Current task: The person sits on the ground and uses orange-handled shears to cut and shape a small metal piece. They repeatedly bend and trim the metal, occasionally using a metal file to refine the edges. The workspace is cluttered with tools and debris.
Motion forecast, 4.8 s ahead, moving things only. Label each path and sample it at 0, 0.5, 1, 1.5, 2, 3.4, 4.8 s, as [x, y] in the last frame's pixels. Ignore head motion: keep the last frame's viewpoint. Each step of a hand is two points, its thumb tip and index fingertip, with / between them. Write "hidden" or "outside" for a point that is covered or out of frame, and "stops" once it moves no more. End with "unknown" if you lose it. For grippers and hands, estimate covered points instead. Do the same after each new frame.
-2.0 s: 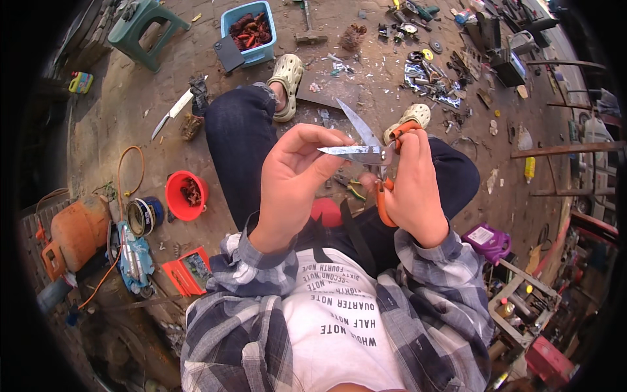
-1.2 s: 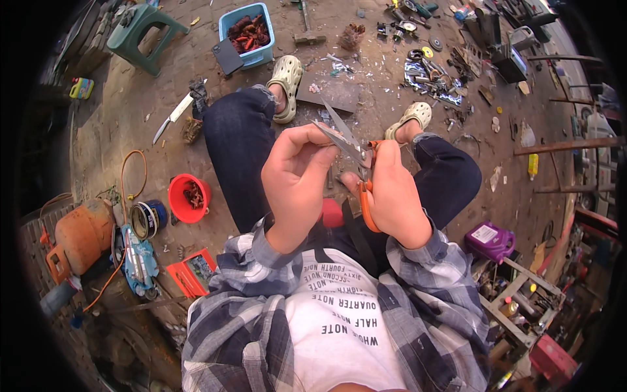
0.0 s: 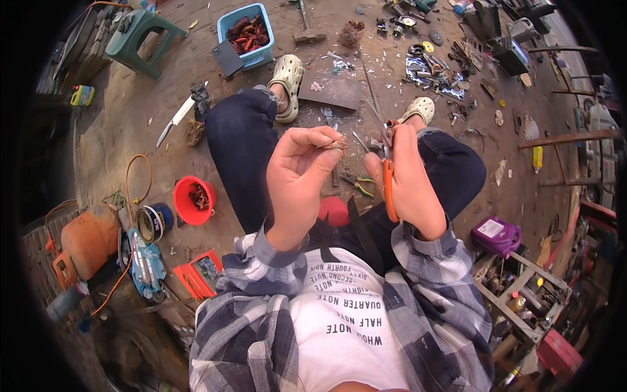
orange-handled shears: [387, 149] [376, 158] [397, 140] [370, 137] [376, 128] [379, 122] [379, 122]
small copper wire coil piece: [336, 145] [338, 147] [338, 148] [301, 100] [285, 75] [279, 75] [383, 27]
left hand: [337, 155]/[327, 144] [336, 153]/[327, 143] [337, 155]/[331, 143] [293, 103]/[292, 95] [280, 77]/[280, 71] [282, 73]/[267, 72] [380, 27]/[378, 25]
right hand: [364, 159]/[388, 136] [354, 189]/[379, 150] [372, 139]/[393, 139] [362, 146]/[374, 148] [372, 148]/[379, 143] [350, 226]/[351, 227] [455, 41]/[446, 46]

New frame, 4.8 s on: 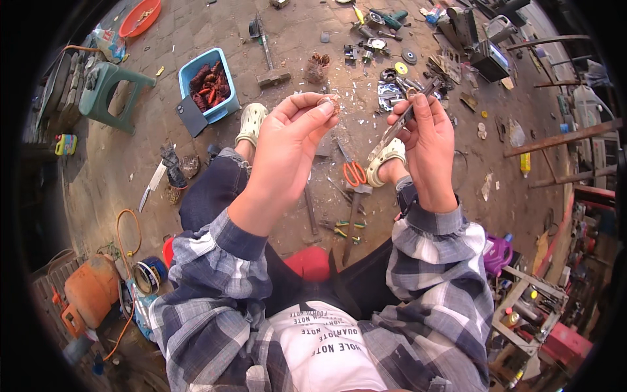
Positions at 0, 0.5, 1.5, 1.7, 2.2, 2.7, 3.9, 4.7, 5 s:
small copper wire coil piece: [330, 102] [341, 94] [337, 120] [337, 118] [335, 117] [335, 115] [332, 110] [330, 107] [335, 108]
slim metal utility knife: [404, 119] [380, 151] [391, 140] [389, 144] [389, 141] [386, 141] [385, 132] stops
left hand: [325, 105]/[324, 98] [332, 97]/[331, 86] [338, 132]/[326, 117] [335, 132]/[324, 117] [335, 126]/[326, 116] [331, 124]/[323, 113] [325, 114]/[322, 104] [324, 111]/[323, 103] [332, 115]/[326, 103]
right hand: [422, 97]/[413, 102] [355, 146]/[353, 150] [369, 139]/[374, 125] [362, 142]/[370, 127] [363, 135]/[366, 122] [356, 136]/[361, 123] [355, 127]/[358, 115] [358, 129]/[362, 116] [364, 124]/[368, 114]

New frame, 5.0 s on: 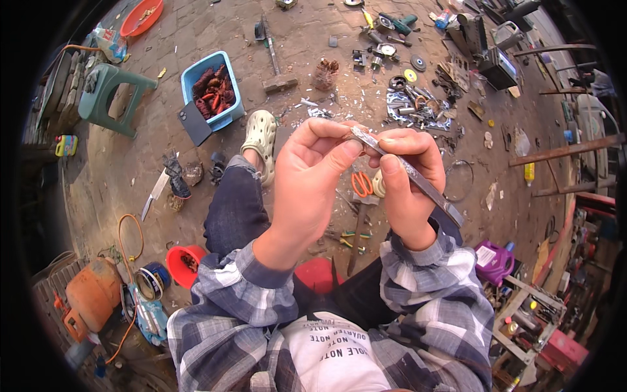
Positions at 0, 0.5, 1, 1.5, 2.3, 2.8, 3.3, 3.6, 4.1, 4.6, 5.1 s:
small copper wire coil piece: [357, 137] [365, 141] [365, 138] [361, 134] [363, 139] [366, 147] [365, 148] [351, 139] [366, 144] [359, 143] [356, 151]
slim metal utility knife: [409, 171] [430, 178] [444, 173] [428, 171] [421, 164] [423, 163] [425, 157] [415, 167] [424, 161] [434, 162] [409, 161]
left hand: [353, 145]/[346, 131] [360, 155]/[354, 144] [360, 153]/[363, 153] [350, 136]/[352, 127] [346, 137]/[349, 136] [353, 143]/[355, 140] [366, 153]/[370, 131] [350, 141]/[350, 126] [358, 145]/[360, 133] [343, 137]/[349, 135] [346, 142]/[354, 133]
right hand: [388, 157]/[391, 145] [398, 160]/[414, 148] [422, 146]/[434, 140] [392, 141]/[395, 118] [379, 141]/[381, 127] [381, 146]/[384, 134] [379, 142]/[385, 135] [372, 141]/[388, 134] [379, 135]/[391, 130] [442, 127]/[402, 117] [397, 157]/[395, 148]

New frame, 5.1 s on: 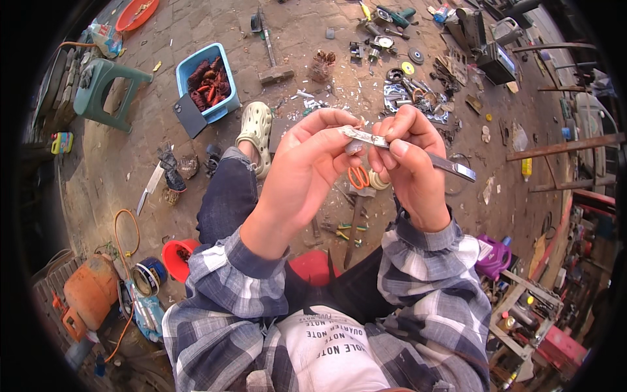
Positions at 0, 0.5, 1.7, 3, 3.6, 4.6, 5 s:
small copper wire coil piece: [354, 140] [369, 153] [386, 155] [361, 137] [357, 135] [356, 126] [356, 119]
slim metal utility knife: [409, 151] [425, 134] [431, 144] [408, 155] [404, 157] [411, 150] [423, 136]
left hand: [343, 130]/[351, 122] [350, 143]/[358, 135] [370, 150]/[378, 144] [355, 136]/[352, 127] [349, 132]/[346, 129] [354, 133]/[328, 134] [352, 128]/[324, 129]
right hand: [396, 147]/[394, 137] [413, 115]/[414, 111] [422, 134]/[423, 126] [392, 140]/[400, 134] [390, 147]/[395, 141] [400, 136]/[402, 135] [424, 127]/[426, 124]

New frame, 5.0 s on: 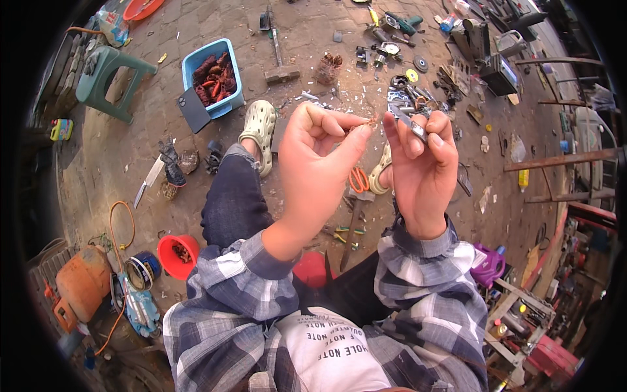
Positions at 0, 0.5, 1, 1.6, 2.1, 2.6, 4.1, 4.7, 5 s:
small copper wire coil piece: [369, 123] [382, 135] [375, 139] [376, 133] [372, 135] [372, 135] [359, 133] [356, 125] [356, 125]
slim metal utility knife: [431, 144] [439, 163] [430, 149] [429, 150] [409, 159] [425, 154] [426, 151] stops
left hand: [365, 132]/[337, 131] [378, 145]/[367, 126] [373, 140]/[360, 126] [372, 138]/[366, 127] [369, 142]/[366, 133] [378, 143]/[366, 126] [369, 142]/[357, 124] [358, 130]/[345, 118] [360, 130]/[345, 118]
right hand: [433, 135]/[434, 132] [410, 124]/[404, 109] [394, 140]/[400, 120] [395, 137]/[398, 120] [388, 144]/[397, 131] [393, 135]/[401, 122] [417, 143]/[402, 135] [414, 140]/[398, 131] [413, 139]/[399, 131]

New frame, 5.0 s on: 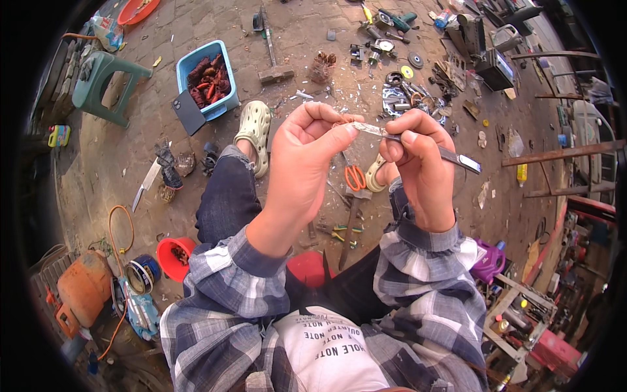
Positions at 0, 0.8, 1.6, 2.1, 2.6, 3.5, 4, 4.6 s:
small copper wire coil piece: [347, 123] [347, 123] [361, 129] [342, 118] [341, 134] [291, 127] [348, 160] [351, 143]
slim metal utility knife: [416, 145] [428, 135] [407, 144] [416, 131] [351, 79] [361, 54] [401, 164] [394, 174]
left hand: [351, 127]/[336, 117] [355, 129]/[340, 114] [361, 137]/[358, 115] [343, 126]/[338, 111] [344, 144]/[336, 129] [291, 137]/[284, 115] [337, 170]/[336, 161] [346, 155]/[350, 125]
right hand: [406, 136]/[391, 128] [422, 121]/[406, 112] [374, 132]/[373, 124] [385, 96]/[374, 91] [314, 60]/[316, 56] [341, 45]/[342, 48] [363, 166]/[366, 148] [357, 176]/[369, 150]

